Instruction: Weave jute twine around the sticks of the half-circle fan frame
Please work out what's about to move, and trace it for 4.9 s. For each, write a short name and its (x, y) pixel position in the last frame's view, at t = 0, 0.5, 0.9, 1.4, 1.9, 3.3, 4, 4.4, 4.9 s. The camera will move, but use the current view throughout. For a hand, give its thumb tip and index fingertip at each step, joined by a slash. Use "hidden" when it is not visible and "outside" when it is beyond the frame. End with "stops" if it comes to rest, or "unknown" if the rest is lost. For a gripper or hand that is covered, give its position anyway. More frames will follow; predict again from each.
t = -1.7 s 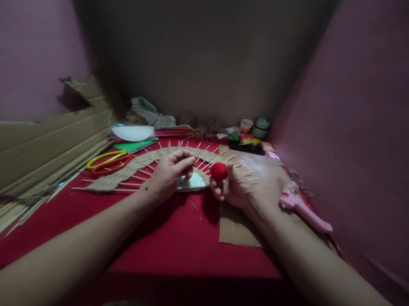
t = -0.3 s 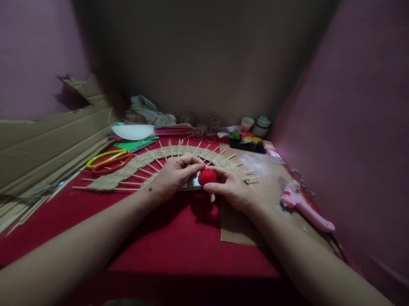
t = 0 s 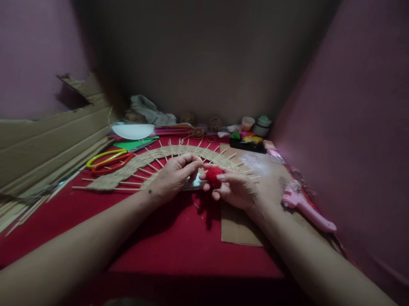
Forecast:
ball of red yarn: (214, 176) (220, 178) (222, 176) (239, 173) (248, 144) (212, 145) stops
length of red yarn: hidden hidden hidden hidden hidden (204, 169) (214, 233) (218, 268) (219, 260)
left hand: (204, 162)/(200, 171) (182, 140)/(179, 145) (138, 113)/(128, 114) (106, 112)/(92, 111) (102, 112)/(89, 113) (178, 141)/(175, 143) (211, 165)/(209, 168) (214, 174)/(216, 176) unknown
right hand: (218, 180)/(206, 166) (220, 171)/(214, 171) (224, 167)/(217, 168) (236, 157)/(229, 158) (252, 138)/(253, 136) (235, 190)/(229, 191) outside outside outside

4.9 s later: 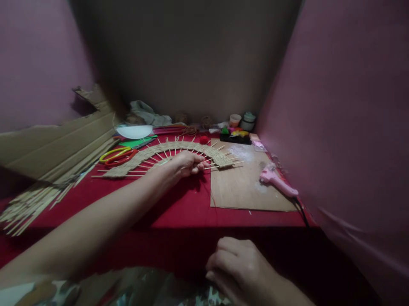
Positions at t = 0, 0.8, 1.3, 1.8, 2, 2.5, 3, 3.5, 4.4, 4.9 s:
length of red yarn: (206, 216) (209, 214) (211, 216) (185, 154) hidden hidden hidden hidden (215, 180) (220, 179)
right hand: (212, 268)/(210, 275) (216, 247)/(217, 257) (227, 251)/(229, 268) (219, 165)/(220, 171) (203, 145)/(202, 149) (189, 131)/(188, 134) (183, 140)/(183, 143) (195, 149)/(195, 155) (224, 191)/(221, 200) (235, 202)/(228, 204)

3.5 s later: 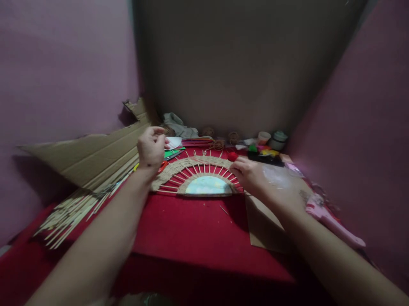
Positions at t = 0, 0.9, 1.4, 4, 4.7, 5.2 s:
length of red yarn: hidden (257, 208) (267, 210) (284, 236) (224, 192) (213, 138)
left hand: (164, 137)/(164, 131) (246, 172)/(248, 163) (234, 173)/(237, 170) unknown
right hand: (232, 168)/(231, 175) (282, 231)/(278, 243) (301, 250)/(294, 254) outside (258, 210)/(259, 220) (223, 153)/(225, 156)

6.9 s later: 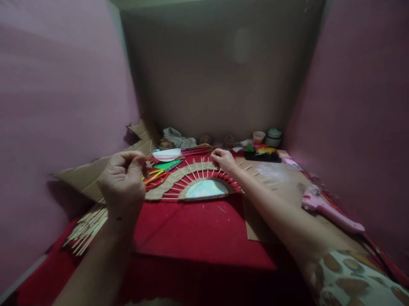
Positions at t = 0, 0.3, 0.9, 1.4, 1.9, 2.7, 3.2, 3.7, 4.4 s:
length of red yarn: hidden hidden hidden (222, 189) (248, 207) (266, 224) (265, 213) (213, 191) (199, 196)
left hand: (144, 157)/(143, 157) (144, 155)/(143, 156) (169, 158)/(169, 158) (212, 163)/(210, 165) (249, 172)/(249, 174) (253, 172)/(254, 172) (245, 166)/(244, 165) (184, 160)/(183, 159) (162, 180)/(160, 179)
right hand: (211, 156)/(212, 159) (214, 159)/(216, 162) (235, 183)/(237, 189) (249, 209)/(252, 218) (265, 227)/(271, 242) (299, 276)/(297, 293) (302, 269)/(300, 284) (249, 200)/(250, 210) (233, 190)/(236, 196)

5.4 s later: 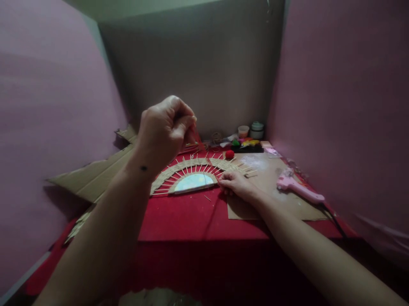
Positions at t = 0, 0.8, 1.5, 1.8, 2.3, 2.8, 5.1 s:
length of red yarn: (206, 155) (210, 161) (209, 166) (215, 167) (207, 172) (206, 177) (230, 189)
left hand: (196, 123)/(193, 124) (199, 138)/(199, 141) (195, 160)/(190, 158) (187, 163)/(184, 162) (204, 167)/(206, 171) unknown
right hand: (218, 183)/(221, 186) (211, 161)/(209, 166) (210, 169)/(209, 173) (213, 165)/(213, 168) (204, 173)/(210, 178) (206, 178)/(206, 183) (211, 169)/(213, 172)

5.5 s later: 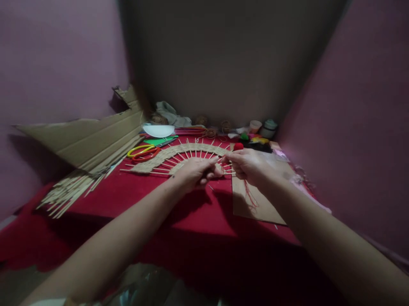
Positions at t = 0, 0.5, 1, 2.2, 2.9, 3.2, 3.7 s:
ball of red yarn: (238, 147) (238, 147) (238, 147) (238, 147) (234, 138) (225, 149) (222, 156)
length of red yarn: (245, 184) (228, 154) (248, 192) (211, 160) (221, 188) (212, 171) (213, 172)
left hand: (216, 156)/(217, 169) (217, 153)/(221, 164) (221, 156)/(222, 158) (206, 140)/(208, 144) (211, 146)/(211, 151) (217, 149)/(215, 149) (218, 153)/(221, 152)
right hand: (226, 155)/(226, 160) (230, 151)/(231, 156) (226, 163)/(234, 169) (215, 160)/(212, 169) (230, 144)/(232, 133) (223, 156)/(227, 137) (220, 162)/(223, 144)

